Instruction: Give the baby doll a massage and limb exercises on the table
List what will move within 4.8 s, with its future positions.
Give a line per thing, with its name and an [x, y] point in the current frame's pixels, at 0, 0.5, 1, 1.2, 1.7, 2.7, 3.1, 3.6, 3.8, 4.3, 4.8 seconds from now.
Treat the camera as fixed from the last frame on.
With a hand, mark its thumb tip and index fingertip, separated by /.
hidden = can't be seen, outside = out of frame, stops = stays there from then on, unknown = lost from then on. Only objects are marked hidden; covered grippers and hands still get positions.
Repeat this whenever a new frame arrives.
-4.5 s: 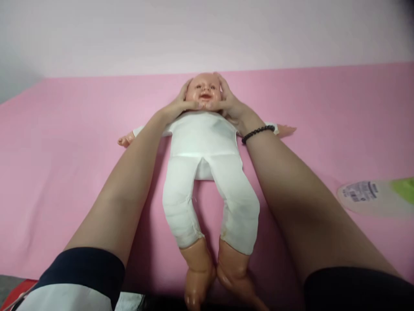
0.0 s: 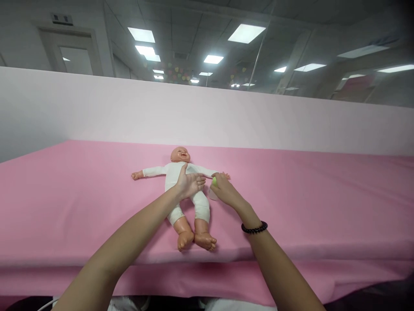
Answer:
clear bottle with green cap: [214, 188] [242, 184] stops
right hand: [215, 184]/[212, 181] [199, 168]/[201, 153] [163, 164]/[168, 149] [181, 163]/[177, 157] [183, 170]/[183, 164] [184, 171]/[187, 167] [183, 172]/[182, 166] [185, 172]/[182, 172] [184, 172]/[180, 167] [185, 172]/[186, 174] [183, 172]/[189, 166]

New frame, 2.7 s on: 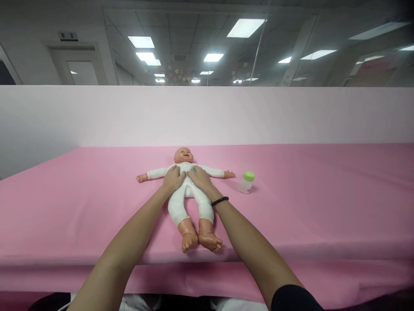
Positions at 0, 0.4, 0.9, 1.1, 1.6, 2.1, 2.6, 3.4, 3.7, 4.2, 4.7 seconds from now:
right hand: [188, 171]/[190, 167] [187, 172]/[185, 166] [188, 172]/[186, 173] [187, 172]/[183, 167] [188, 172]/[190, 174] [187, 172]/[193, 166] [187, 172]/[183, 167] [188, 172]/[183, 170] [187, 172]/[187, 165] [188, 172]/[189, 174] [201, 170]/[206, 166]

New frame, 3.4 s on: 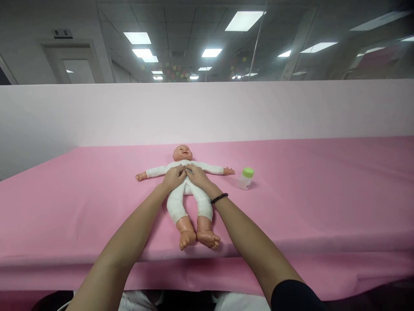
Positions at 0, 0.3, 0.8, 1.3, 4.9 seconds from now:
left hand: [185, 172]/[190, 170] [185, 171]/[186, 165] [184, 171]/[187, 172] [177, 168]/[176, 163] unknown
right hand: [187, 170]/[182, 167] [186, 170]/[187, 163] [187, 170]/[188, 172] [200, 167]/[206, 163] [215, 161]/[219, 161]

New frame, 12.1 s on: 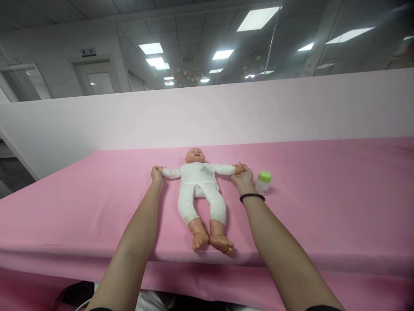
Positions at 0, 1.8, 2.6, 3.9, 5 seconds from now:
left hand: [159, 167]/[159, 169] [160, 164]/[159, 167] [176, 157]/[173, 155] [167, 180]/[166, 184] [177, 177]/[178, 176]

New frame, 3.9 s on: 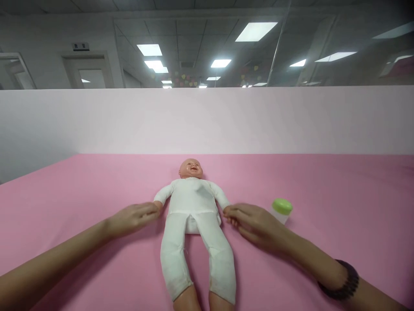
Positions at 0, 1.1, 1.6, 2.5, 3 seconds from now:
left hand: [149, 204]/[147, 209] [162, 200]/[164, 198] [163, 178]/[164, 177] [151, 184]/[151, 182] outside
right hand: [235, 222]/[227, 221] [236, 209]/[229, 204] [221, 178]/[215, 179] [236, 179]/[236, 177] [234, 178]/[235, 178]

